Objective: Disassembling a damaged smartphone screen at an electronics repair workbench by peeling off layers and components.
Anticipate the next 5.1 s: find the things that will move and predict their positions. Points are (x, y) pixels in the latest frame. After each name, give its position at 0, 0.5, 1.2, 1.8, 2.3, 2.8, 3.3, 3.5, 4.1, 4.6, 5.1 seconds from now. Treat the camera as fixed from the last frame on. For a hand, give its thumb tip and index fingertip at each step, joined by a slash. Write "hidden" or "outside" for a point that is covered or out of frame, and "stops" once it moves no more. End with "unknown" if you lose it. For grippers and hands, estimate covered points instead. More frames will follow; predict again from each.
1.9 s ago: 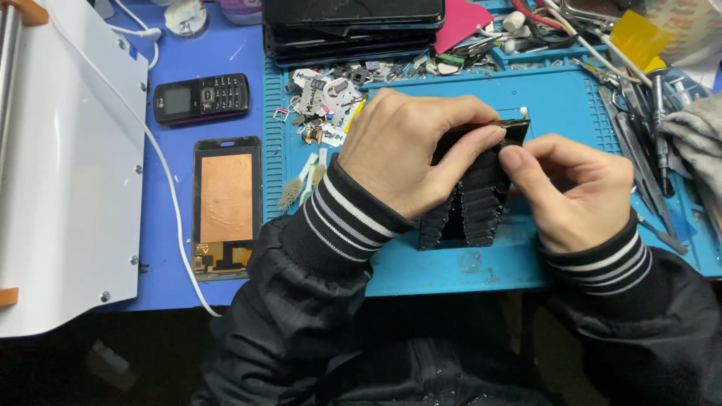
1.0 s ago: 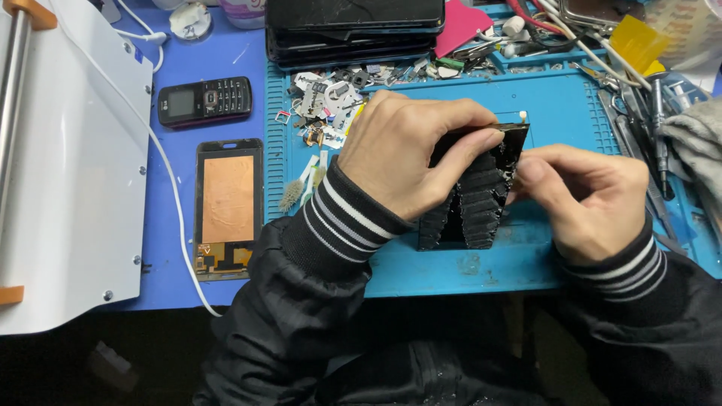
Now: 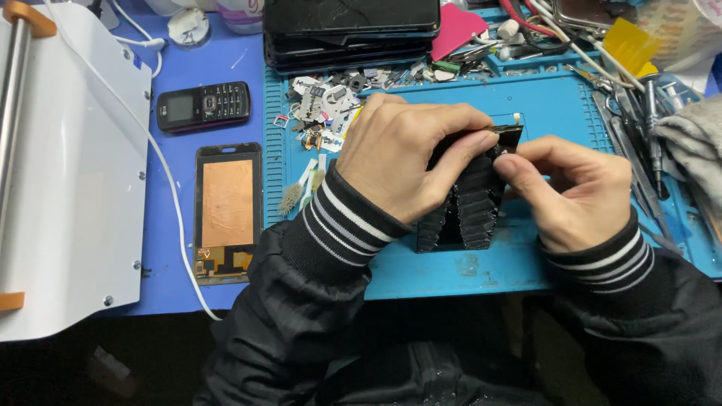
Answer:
right hand: (507, 169)/(507, 169) (516, 169)/(516, 169) (517, 191)/(518, 166) (514, 170)/(512, 165) (513, 175)/(514, 167) (509, 182)/(511, 163) (517, 188)/(517, 164) (537, 166)/(518, 156) (519, 152)/(514, 159) (508, 163)/(510, 163) (506, 172)/(505, 163)

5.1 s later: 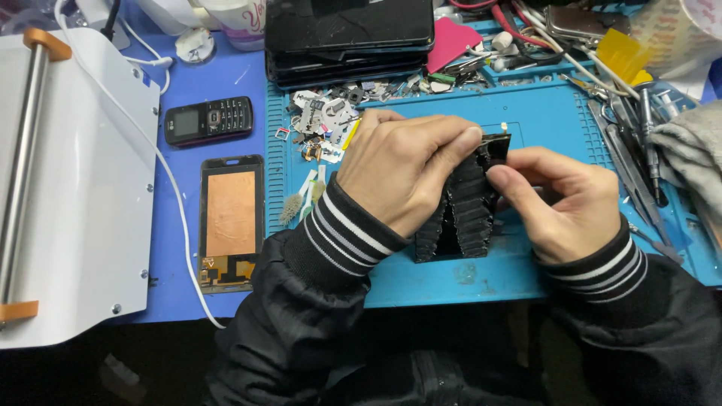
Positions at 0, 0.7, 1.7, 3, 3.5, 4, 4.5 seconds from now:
damaged black smartphone screen: (460, 197) (458, 208) (457, 204) (456, 208) (459, 213) stops
left hand: (474, 138)/(473, 148) (485, 163)/(490, 138) (496, 169)/(472, 147) (480, 158)/(479, 146) (493, 157)/(480, 155) (499, 162)/(476, 159) (507, 165)/(475, 156)
right hand: (500, 178)/(499, 170) (495, 195)/(501, 162) stops

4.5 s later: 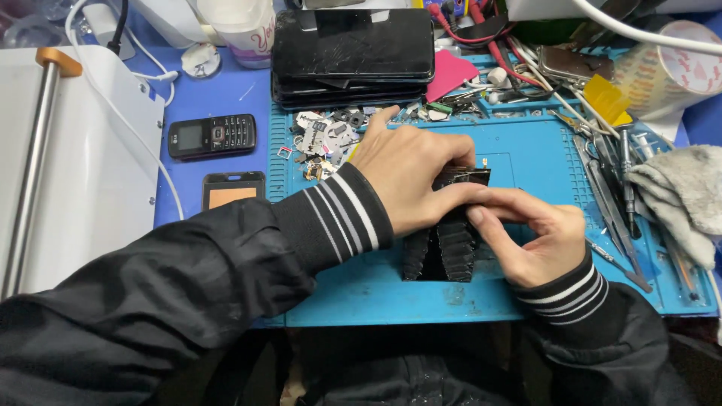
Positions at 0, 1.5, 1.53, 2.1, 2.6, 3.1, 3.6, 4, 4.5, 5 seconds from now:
left hand: (484, 191)/(458, 181) (459, 194)/(462, 175) (472, 207)/(467, 168) (457, 194)/(455, 177) (458, 196)/(455, 179) (457, 188)/(451, 182) (463, 180)/(447, 178) (475, 177)/(451, 172) (452, 181)/(457, 179) (455, 180)/(457, 177)

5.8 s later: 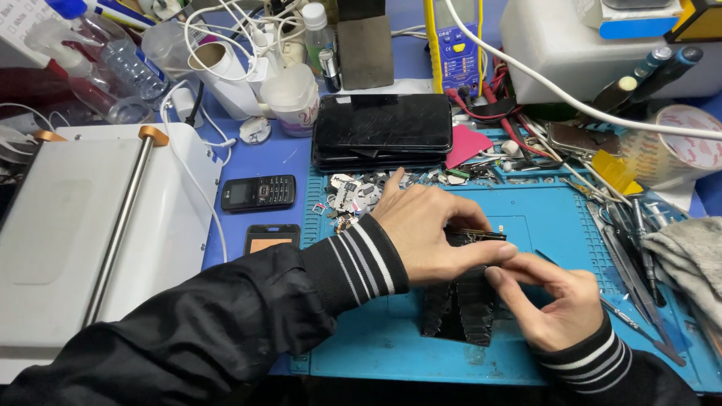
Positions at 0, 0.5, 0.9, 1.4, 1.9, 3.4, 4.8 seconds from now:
left hand: (498, 249)/(479, 244) (482, 247)/(485, 235) (482, 242)/(476, 239) (486, 216)/(480, 213) (466, 236)/(470, 238) (472, 237)/(470, 240) (486, 253)/(475, 225)
right hand: (497, 282)/(498, 257) (499, 282)/(497, 259) (497, 282)/(497, 258) (494, 279)/(494, 258) (500, 280)/(498, 257) (497, 281)/(495, 259) (497, 257)/(501, 250)

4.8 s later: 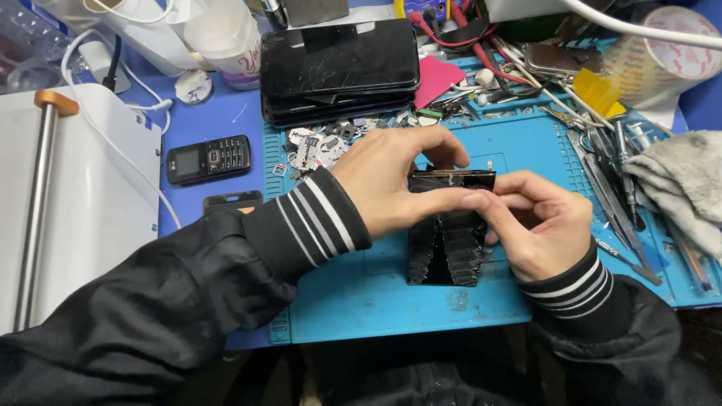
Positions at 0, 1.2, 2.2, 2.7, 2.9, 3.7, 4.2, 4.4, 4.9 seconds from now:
damaged black smartphone screen: (449, 228) (441, 239) (443, 239) (445, 238) (442, 236) (448, 249) (452, 243) (455, 247) (449, 244)
left hand: (468, 199)/(454, 169) (459, 189)/(450, 184) (447, 191)/(449, 187) (434, 185)/(450, 181) (458, 181)/(435, 184) (439, 197)/(435, 194) (455, 186)/(436, 193) (439, 192)/(446, 189) (455, 188)/(440, 188)
right hand: (480, 203)/(485, 194) (477, 210)/(479, 200) (478, 211)/(485, 202) (481, 210)/(489, 203) (477, 209)/(484, 203) (474, 219)/(476, 208) (479, 212)/(483, 206) stops

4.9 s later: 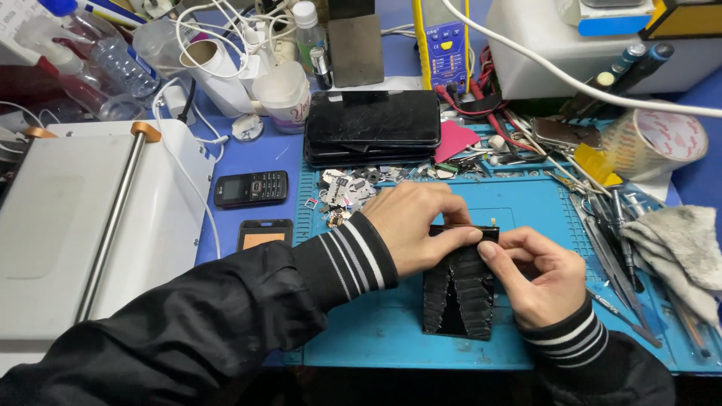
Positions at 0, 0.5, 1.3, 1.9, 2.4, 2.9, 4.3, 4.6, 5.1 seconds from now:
damaged black smartphone screen: (460, 282) (469, 277) (465, 278) (470, 274) (466, 278) (464, 278) (473, 269) stops
left hand: (470, 232)/(456, 231) (478, 233)/(462, 229) (473, 232)/(472, 226) (452, 221)/(458, 210) (478, 228)/(455, 231) (483, 236)/(458, 231) (465, 229)/(458, 224) stops
right hand: (488, 254)/(491, 251) (497, 249)/(503, 247) (492, 251)/(497, 244) (500, 241)/(504, 247) (491, 240)/(495, 252) (493, 247)/(495, 254) (484, 222)/(467, 236) (487, 236)/(468, 220) (493, 236)/(473, 220)

